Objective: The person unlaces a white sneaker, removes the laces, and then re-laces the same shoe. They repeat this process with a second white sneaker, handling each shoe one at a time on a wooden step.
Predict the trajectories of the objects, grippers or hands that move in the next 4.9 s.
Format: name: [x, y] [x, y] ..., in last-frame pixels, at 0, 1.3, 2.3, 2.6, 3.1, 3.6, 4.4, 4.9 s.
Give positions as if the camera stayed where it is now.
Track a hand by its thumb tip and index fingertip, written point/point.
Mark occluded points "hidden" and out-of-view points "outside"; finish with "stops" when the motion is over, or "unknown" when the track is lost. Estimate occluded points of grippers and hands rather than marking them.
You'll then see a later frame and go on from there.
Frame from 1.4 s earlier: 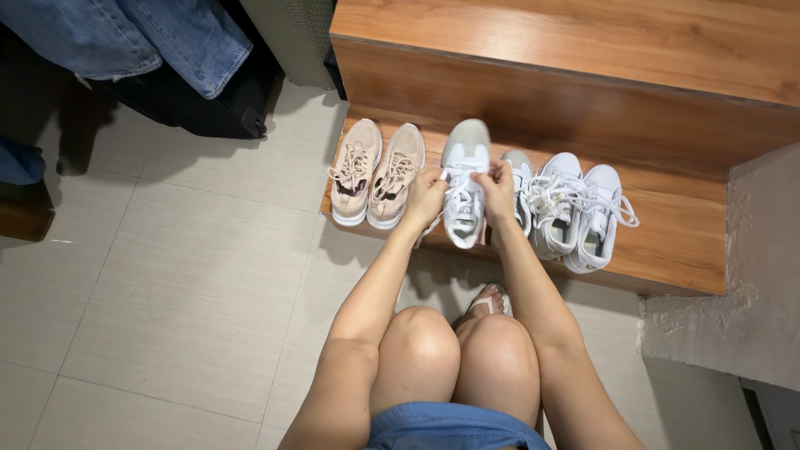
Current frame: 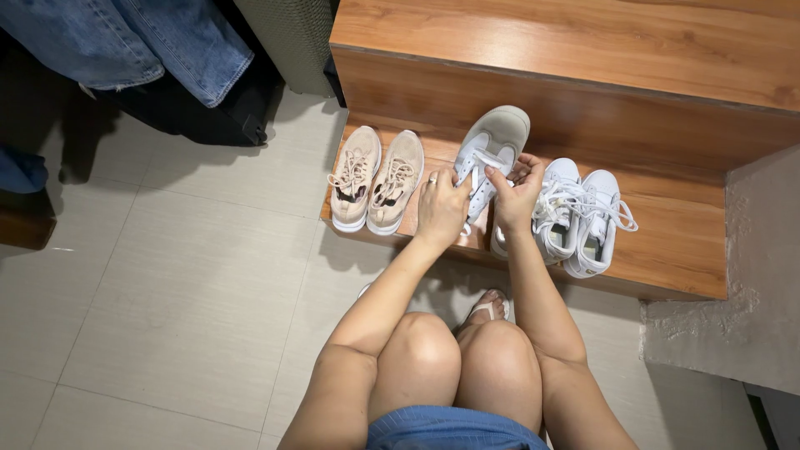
white sneaker with grey toe: [488, 162] [452, 214] [458, 224] [461, 223] [455, 215] [460, 215] stops
white shoelace: [481, 169] [449, 208] [455, 204] [459, 200] [452, 196] [456, 198] [457, 196] [461, 202]
left hand: [465, 197]/[466, 187] [445, 196]/[447, 187] [452, 201]/[454, 189] [452, 200]/[451, 192] [448, 198]/[447, 193] [454, 198]/[451, 190] [453, 196]/[452, 192] [457, 205]/[453, 202]
right hand: [489, 171]/[516, 157] [462, 199]/[472, 201] [460, 208]/[463, 200] [456, 210]/[458, 201] [455, 200]/[455, 198] [461, 206]/[458, 201] [463, 198]/[459, 196] [460, 208]/[472, 198]

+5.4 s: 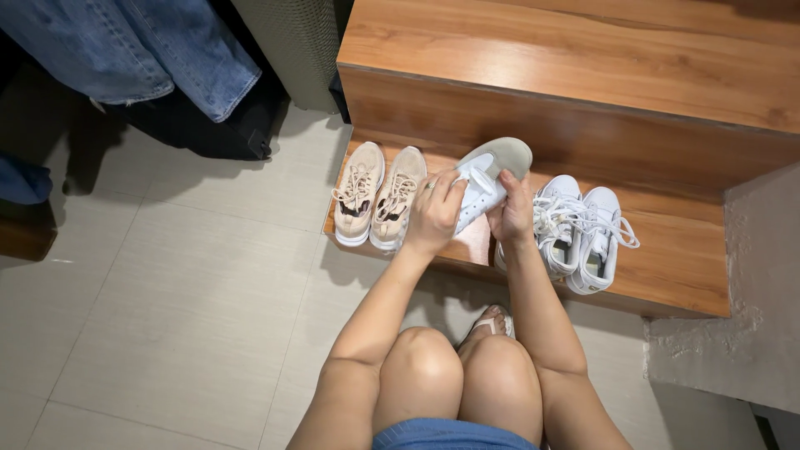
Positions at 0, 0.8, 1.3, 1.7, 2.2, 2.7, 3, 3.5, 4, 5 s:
white sneaker with grey toe: [481, 184] [489, 187] [484, 185] [483, 186] [480, 191] [472, 192] [474, 190] [479, 189] [476, 191] [455, 231]
white shoelace: [481, 177] [479, 187] [494, 186] [474, 174] [472, 185] [469, 184] [477, 182] [473, 181] [471, 180] [466, 208]
left hand: [460, 193]/[464, 179] [470, 189]/[467, 181] [478, 209]/[469, 187] [478, 190]/[475, 183] [472, 187]/[477, 187] [463, 186]/[458, 182] [466, 190]/[463, 181] [478, 190]/[473, 180] [472, 186]/[467, 195] [458, 207]/[449, 206]
right hand: [506, 174]/[506, 153] [504, 191]/[525, 163] [520, 196]/[546, 167] [517, 187]/[534, 165] [500, 191]/[517, 170] [500, 190]/[512, 168] [509, 185]/[514, 163] [488, 197]/[503, 170] [485, 195]/[496, 171] [471, 219]/[474, 197]

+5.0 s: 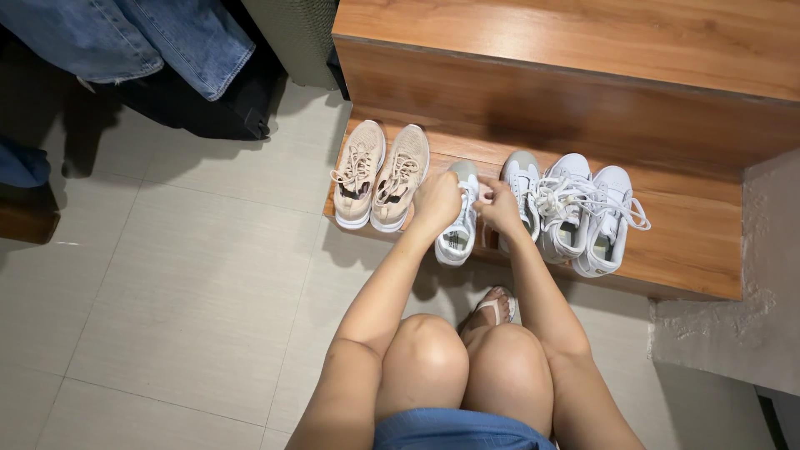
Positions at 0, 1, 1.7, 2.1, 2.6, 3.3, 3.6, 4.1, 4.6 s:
white shoelace: [470, 190] [464, 166] [480, 160] [474, 161] [485, 161] [500, 169] [506, 149] [505, 152] [513, 162]
left hand: [462, 190]/[453, 188] [449, 213]/[453, 207] [465, 153]/[468, 148] [461, 179]/[458, 175] [474, 198]/[476, 192] [508, 137]/[511, 141] [537, 97]/[541, 102] [535, 110]/[538, 120] [509, 186]/[501, 184]
right hand: [475, 201]/[479, 178] [479, 172]/[479, 171] [492, 160]/[491, 154] [495, 154]/[494, 145] [514, 139]/[514, 130] [476, 185]/[504, 169] [476, 178]/[478, 175] [479, 208]/[477, 195] [521, 166]/[515, 164]

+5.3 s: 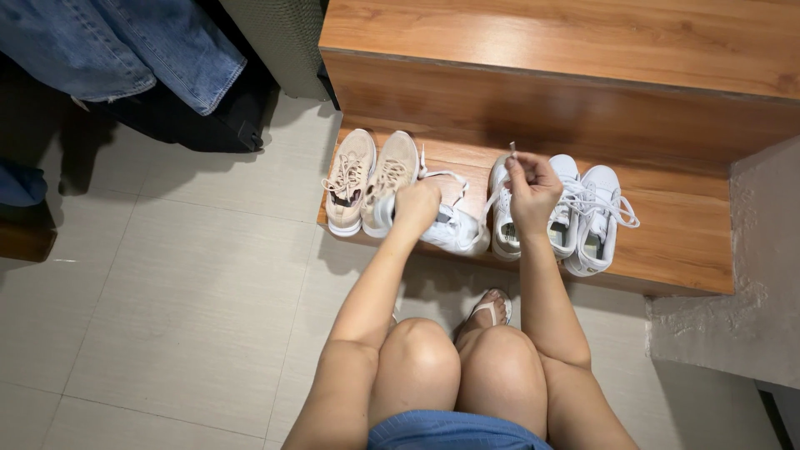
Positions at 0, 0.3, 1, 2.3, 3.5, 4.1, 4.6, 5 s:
white sneaker with grey toe: [438, 225] [445, 187] [442, 204] [472, 137] [449, 155] [437, 157] [436, 141] [438, 136]
white shoelace: [488, 202] [468, 208] [458, 255] [499, 194] [482, 202] [464, 190] [463, 174] [459, 171]
left hand: [434, 197]/[432, 203] [454, 161]/[455, 164] [455, 183]/[456, 188] [465, 168]/[455, 153] [440, 179]/[451, 157] [429, 160]/[431, 148] [430, 155]/[428, 137] [432, 154]/[434, 138]
right hand: [512, 161]/[514, 156] [475, 209]/[474, 205] [479, 233]/[475, 231] [514, 178]/[520, 177] [497, 176]/[501, 168] [487, 167]/[495, 163] [468, 188]/[472, 185] [481, 181]/[489, 178]

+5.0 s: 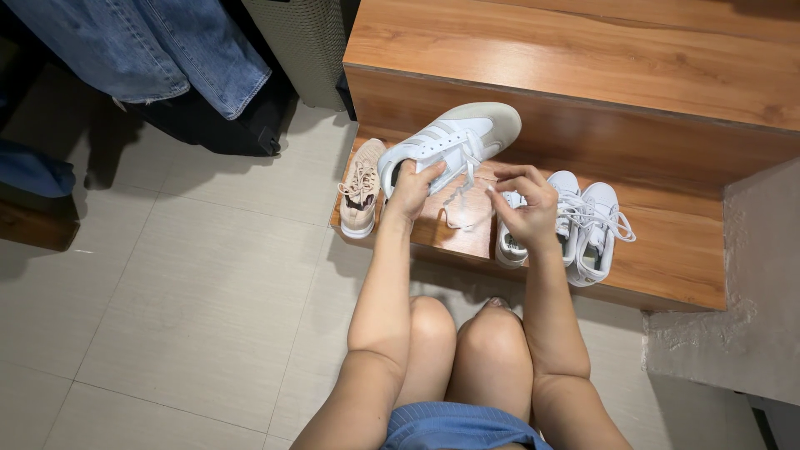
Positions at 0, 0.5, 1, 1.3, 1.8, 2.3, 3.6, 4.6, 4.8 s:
white sneaker with grey toe: [450, 148] [461, 165] [465, 164] [471, 159] [470, 144] [432, 136] [427, 127] [434, 134] [434, 132]
white shoelace: [470, 181] [483, 198] [490, 191] [486, 188] [487, 194] [489, 201] [440, 152] [430, 226] [452, 189]
left hand: [443, 164]/[446, 149] [446, 182]/[446, 164] [453, 182]/[453, 161] [461, 179]/[463, 160] [457, 168]/[461, 149] [442, 156]/[438, 146] [413, 153]/[419, 134] [392, 177]/[420, 143] [387, 176]/[409, 143]
right hand: [490, 191]/[498, 188] [509, 187]/[519, 187] [510, 196]/[521, 199] [485, 205]/[495, 204] [529, 185]/[536, 186] [587, 246]/[600, 244] [479, 226]/[480, 222] [487, 230]/[494, 224] [452, 233]/[450, 225]

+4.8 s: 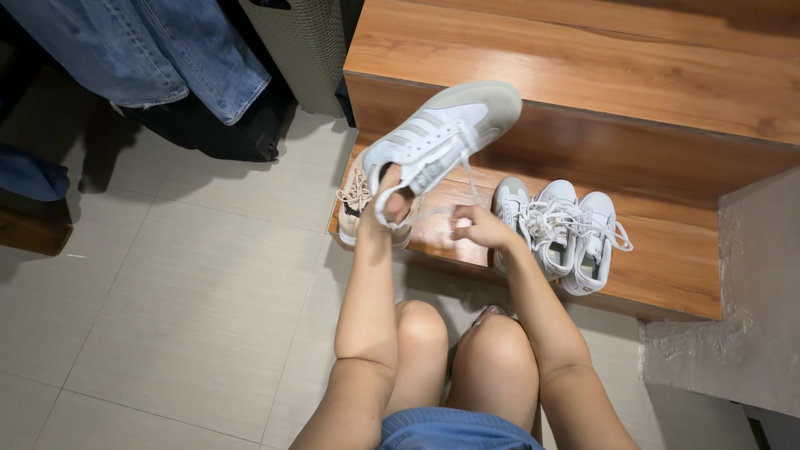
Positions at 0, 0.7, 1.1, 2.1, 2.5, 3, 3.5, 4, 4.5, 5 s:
white sneaker with grey toe: [440, 138] [446, 173] [469, 177] [469, 181] [468, 178] [470, 177] [467, 159] [466, 170] [480, 171] [485, 170]
white shoelace: [456, 194] [482, 234] [491, 212] [489, 217] [485, 221] [481, 214] [475, 197] [475, 207] [483, 206] [488, 201]
left hand: [393, 181]/[415, 148] [435, 222]/[443, 186] [463, 188]/[467, 178] [469, 193]/[474, 186] [469, 194]/[475, 185] [461, 188]/[465, 177] [471, 169]/[454, 160] [480, 183]/[479, 179] [424, 156]/[422, 150] [465, 176]/[467, 174]
right hand: [456, 238]/[454, 230] [517, 233]/[522, 230] [519, 202]/[526, 190] [511, 192]/[508, 185] [502, 198]/[505, 193] [526, 186]/[529, 157] [527, 175]/[521, 163] [524, 184]/[522, 167] [542, 180]/[534, 170] [548, 178]/[539, 170]

